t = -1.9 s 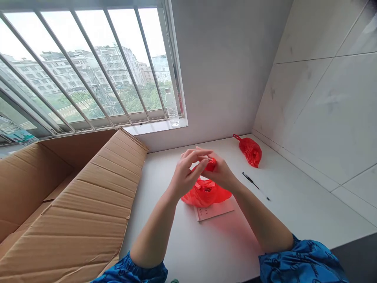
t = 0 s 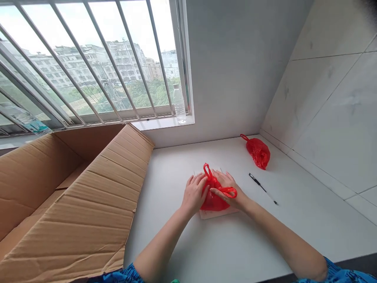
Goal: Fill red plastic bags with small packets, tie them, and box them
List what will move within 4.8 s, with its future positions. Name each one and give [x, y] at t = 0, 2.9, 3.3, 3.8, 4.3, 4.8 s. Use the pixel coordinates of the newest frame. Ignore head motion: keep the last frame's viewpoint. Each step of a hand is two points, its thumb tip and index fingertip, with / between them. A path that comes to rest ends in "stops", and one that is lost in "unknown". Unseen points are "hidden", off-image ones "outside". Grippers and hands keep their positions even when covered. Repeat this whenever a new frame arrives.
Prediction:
red plastic bag: [259, 153] [254, 152] [220, 158] [203, 193] [206, 191] [208, 196]
right hand: [211, 189]/[210, 170] [253, 152]/[256, 150] [235, 156]/[229, 153] [214, 184]/[211, 184] [227, 178]/[224, 177] [220, 181]/[220, 184]

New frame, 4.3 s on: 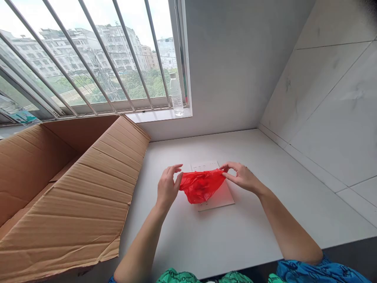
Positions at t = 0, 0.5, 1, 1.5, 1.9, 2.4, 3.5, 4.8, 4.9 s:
red plastic bag: [201, 186] [203, 190] [201, 192] [199, 190] [210, 187] [209, 193] [206, 189] stops
left hand: [183, 174]/[184, 168] [191, 177]/[193, 179] [191, 179]/[194, 179] [180, 186]/[182, 185] [187, 199]/[192, 206] [199, 193]/[197, 199] [196, 198]/[196, 183] [193, 188]/[195, 195] [192, 187]/[195, 191]
right hand: [223, 173]/[220, 171] [216, 176]/[216, 179] [213, 177]/[215, 178] [222, 186]/[219, 185] [218, 202]/[217, 189] [219, 188]/[223, 194] [210, 179]/[207, 180] [204, 185]/[199, 178] [205, 183]/[200, 178]

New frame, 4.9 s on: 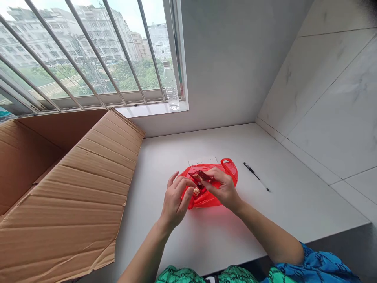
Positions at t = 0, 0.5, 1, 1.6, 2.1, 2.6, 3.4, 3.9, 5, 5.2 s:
small red and green packet: [201, 178] [196, 181] [198, 186] [196, 187] [198, 187] [198, 191] hidden hidden hidden hidden
left hand: [190, 187]/[194, 190] [188, 183]/[184, 195] [195, 187]/[191, 194] [194, 186]/[189, 193] [197, 189]/[190, 197] [192, 185]/[190, 192] [187, 183]/[188, 179] [193, 189]/[196, 191] [185, 209]/[185, 205] [178, 196]/[176, 197]
right hand: [204, 181]/[199, 177] [199, 186]/[195, 183] [203, 184]/[198, 183] [204, 184]/[198, 183] [202, 187]/[201, 187] [202, 190]/[201, 188] [218, 173]/[209, 170] [200, 185]/[203, 183] [227, 174]/[228, 171] [223, 168]/[228, 161]

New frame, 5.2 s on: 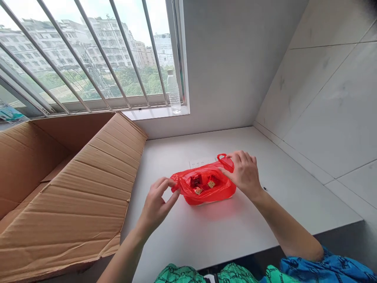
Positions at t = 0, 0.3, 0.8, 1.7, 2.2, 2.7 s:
red plastic bag: [204, 185] [205, 182] [203, 178] [202, 186] [196, 186] [200, 190]
left hand: [180, 191]/[178, 192] [170, 171]/[168, 171] [191, 139]/[201, 135] [201, 161]/[206, 160] [174, 168]/[172, 162] [195, 181]/[197, 172]
right hand: [222, 167]/[226, 160] [225, 153]/[226, 153] [209, 146]/[204, 133] [209, 162]/[206, 165] [234, 184]/[231, 183] [196, 188]/[195, 166]

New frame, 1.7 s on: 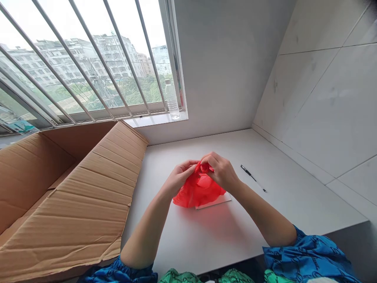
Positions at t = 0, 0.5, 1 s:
left hand: [197, 164]/[202, 163] [172, 172]/[171, 166] [194, 184]/[196, 175]
right hand: [205, 165]/[202, 168] [229, 187]/[227, 185] [195, 192]/[194, 169]

